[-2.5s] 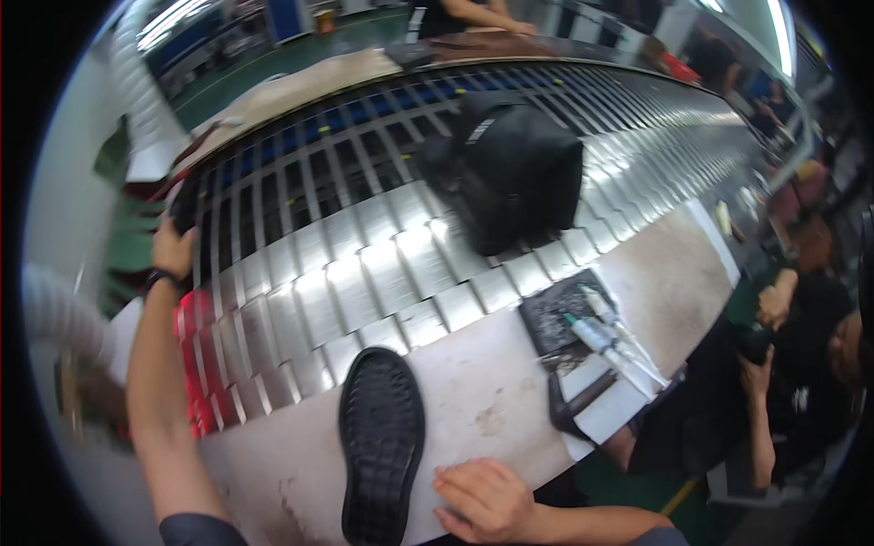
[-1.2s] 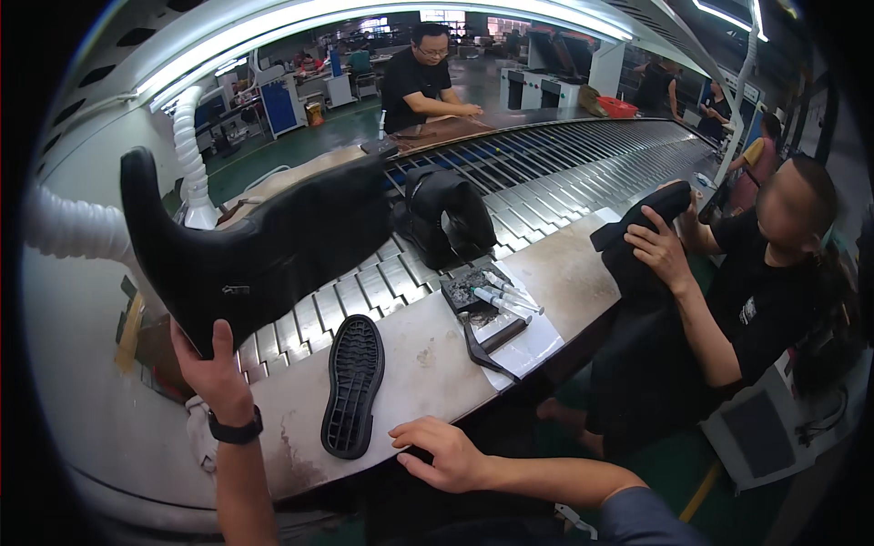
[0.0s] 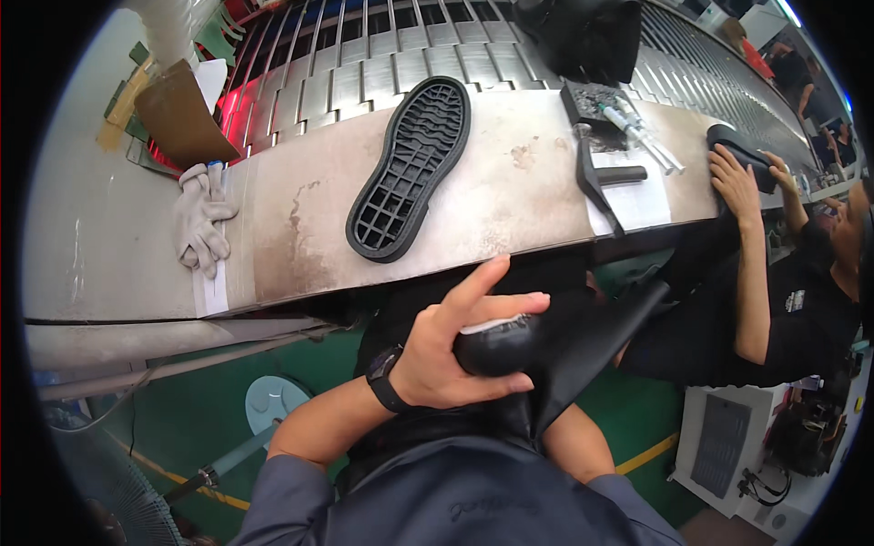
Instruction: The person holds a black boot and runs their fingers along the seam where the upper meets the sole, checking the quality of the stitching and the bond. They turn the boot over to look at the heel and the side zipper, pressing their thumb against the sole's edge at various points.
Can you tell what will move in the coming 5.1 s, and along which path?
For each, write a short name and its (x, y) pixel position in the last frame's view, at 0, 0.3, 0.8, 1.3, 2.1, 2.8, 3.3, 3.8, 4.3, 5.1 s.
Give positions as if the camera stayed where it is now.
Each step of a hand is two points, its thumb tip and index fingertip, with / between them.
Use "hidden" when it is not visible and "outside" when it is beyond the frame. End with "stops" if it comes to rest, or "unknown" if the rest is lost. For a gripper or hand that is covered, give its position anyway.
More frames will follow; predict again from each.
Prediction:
tall black leather boot: (546, 355) (540, 360) (532, 351) (530, 344) (542, 340) (530, 335) (544, 342) (495, 395) (451, 392) (448, 389)
black rubber sole: (410, 167) (410, 167) (408, 190) (380, 248) (390, 344) (439, 296) (405, 316) (383, 305) (393, 303) (399, 298)
left hand: (525, 382)/(505, 250) (525, 370)/(530, 294) (478, 96)/(469, 61) (379, 127)/(389, 119) (319, 255)/(393, 275) (439, 231)/(437, 219) (286, 253)/(412, 216) (275, 357)/(382, 210) (357, 434)/(408, 238) (383, 390)/(416, 235)
right hand: (508, 293)/(473, 311) (509, 296)/(477, 307) (531, 308)/(480, 320) (523, 297)/(472, 311) (518, 300)/(487, 295) (585, 289)/(511, 277) (527, 305)/(483, 321) (482, 344)/(426, 356) (466, 338)/(412, 344) (469, 331)/(418, 322)

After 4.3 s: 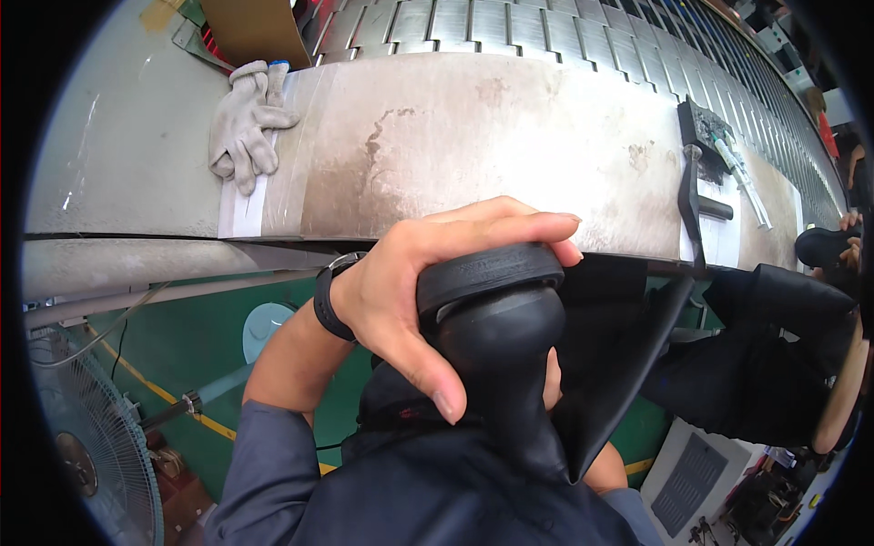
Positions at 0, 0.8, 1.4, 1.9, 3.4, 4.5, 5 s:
tall black leather boot: (526, 389) (525, 386) (524, 380) (542, 370) (530, 390) (503, 170) (561, 130)
black rubber sole: (489, 276) (493, 270) (493, 263) (523, 250) (553, 261) (639, 48) (682, 54)
left hand: (441, 438)/(564, 217) (479, 385)/(568, 214) (483, 374)/(563, 210) (514, 351)/(546, 217) (525, 344)/(568, 179) (562, 134)/outside (539, 166)/outside
right hand: (532, 325)/(470, 317) (542, 321)/(486, 296) (546, 316)/(487, 284) (493, 314)/(488, 312) (528, 329)/(476, 330) (560, 157)/(569, 136) (653, 81)/outside

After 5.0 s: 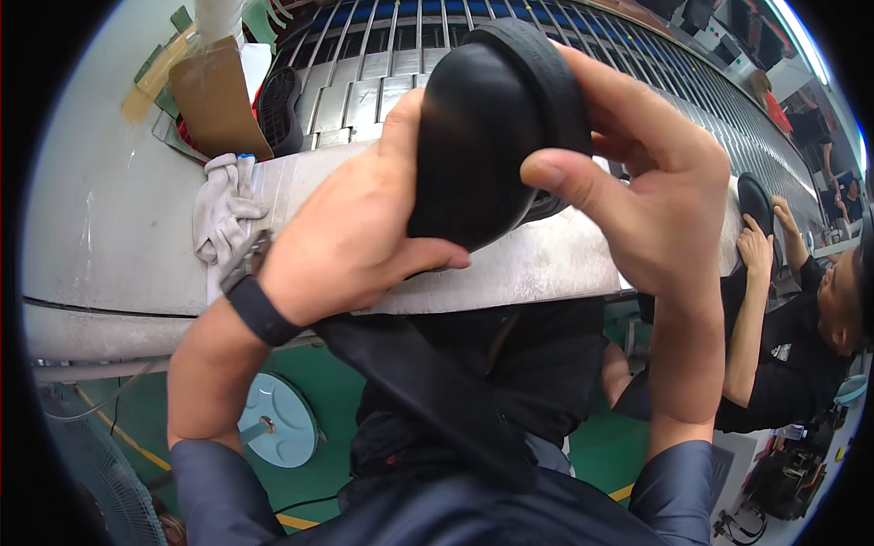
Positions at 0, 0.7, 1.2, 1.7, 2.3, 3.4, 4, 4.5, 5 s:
tall black leather boot: (457, 218) (414, 228) (414, 222) (389, 220) (369, 248) (357, 243) stops
black rubber sole: (563, 116) (511, 115) (518, 114) (483, 111) (462, 112) (431, 111) (424, 124) (420, 127) (423, 116)
left hand: (457, 241)/(426, 87) (435, 256)/(383, 101) (432, 247)/(381, 96) (425, 236)/(372, 95) (409, 210)/(375, 94) (396, 200)/(366, 90) (385, 185)/(366, 93) (388, 180)/(363, 85) (400, 192)/(359, 88)
right hand: (518, 165)/(537, 44) (479, 151)/(473, 62) (499, 107)/(474, 41) (444, 144)/(419, 22) (431, 150)/(433, 40) (418, 141)/(419, 66) (409, 155)/(421, 96) (417, 168)/(417, 96) (406, 76)/(388, 73)

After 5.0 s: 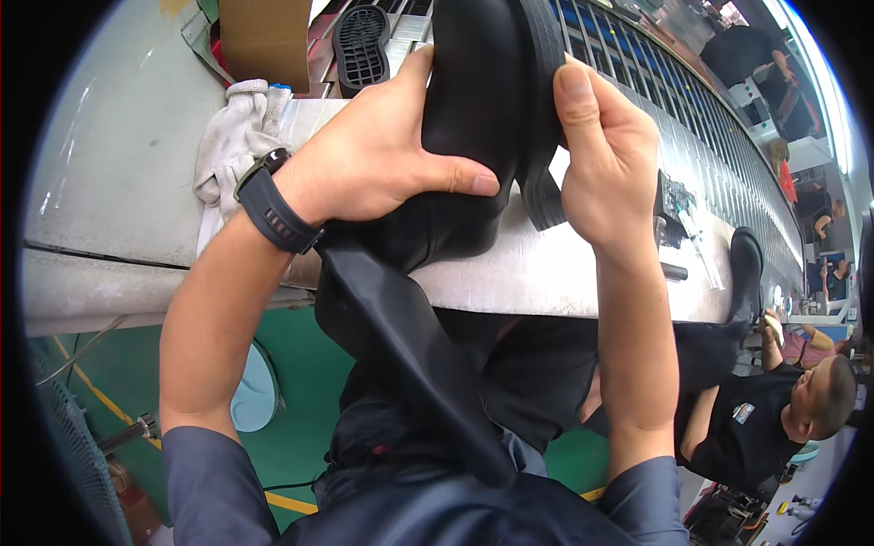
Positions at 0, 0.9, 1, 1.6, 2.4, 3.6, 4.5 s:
tall black leather boot: (423, 218) (483, 182) (485, 181) (528, 282) (492, 329) (478, 356) (474, 338)
black rubber sole: (541, 109) (598, 102) (602, 102) (706, 239) (558, 278) (578, 293) (562, 283)
left hand: (485, 178)/(459, 50) (504, 220)/(472, 62) (505, 221)/(470, 64) (524, 313)/(540, 173) (521, 343)/(542, 262) (597, 316)/(549, 269) (545, 282)/(518, 235)
right hand: (559, 65)/(519, 49) (614, 22)/(566, 51) (619, 18)/(567, 64) (726, 244)/(671, 208) (551, 387)/(579, 302) (526, 389)/(549, 323) (532, 377)/(572, 280)

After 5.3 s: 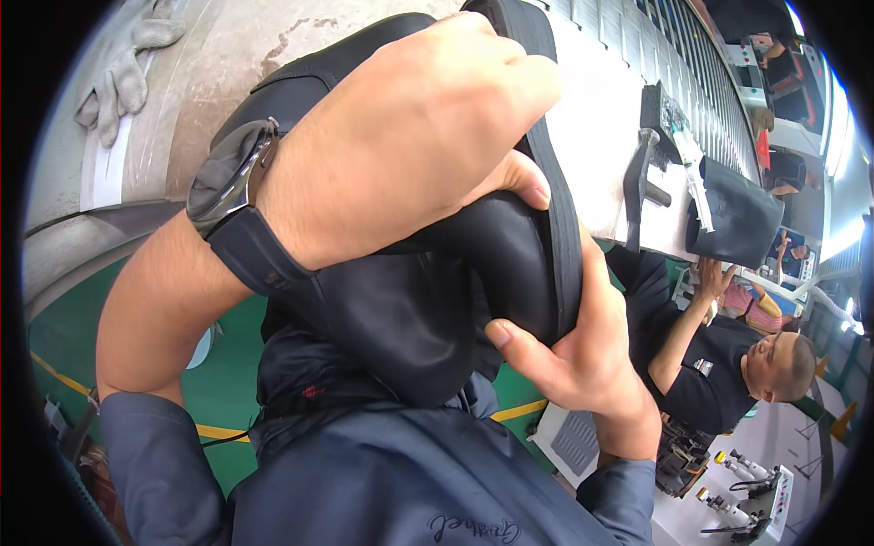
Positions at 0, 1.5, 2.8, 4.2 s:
tall black leather boot: (417, 259) (419, 237) (410, 254) (392, 193)
black rubber sole: (549, 164) (525, 134) (528, 152) (502, 140)
left hand: (516, 176)/(493, 121) (476, 120)/(446, 62) (485, 81)/(462, 39) (536, 36)/outside
right hand: (496, 325)/(552, 192) (494, 285)/(539, 148) (532, 181)/(576, 209) (525, 209)/(582, 200)

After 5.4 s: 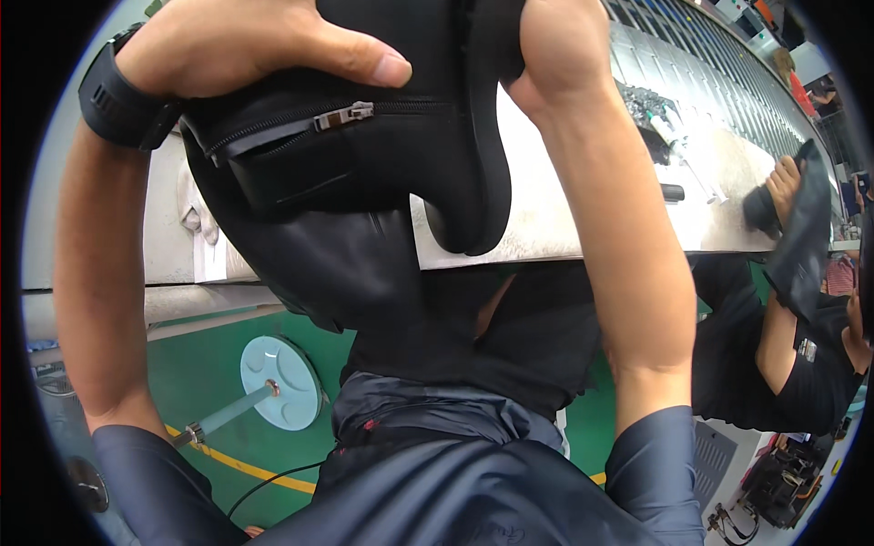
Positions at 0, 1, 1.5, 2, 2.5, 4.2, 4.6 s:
tall black leather boot: (348, 171) (335, 161) (342, 152) (354, 150) (374, 151) (412, 389) (404, 356)
black rubber sole: (489, 109) (465, 98) (465, 86) (474, 83) (501, 77) (526, 353) (526, 325)
left hand: (432, 112)/(347, 6) (421, 95)/(351, 27) (369, 81)/outside (388, 96)/(341, 0) (409, 130)/outside (412, 447)/(407, 364) (409, 433)/(413, 365)
right hand: outside outside outside outside outside (573, 475)/(584, 436) (587, 494)/(588, 441)

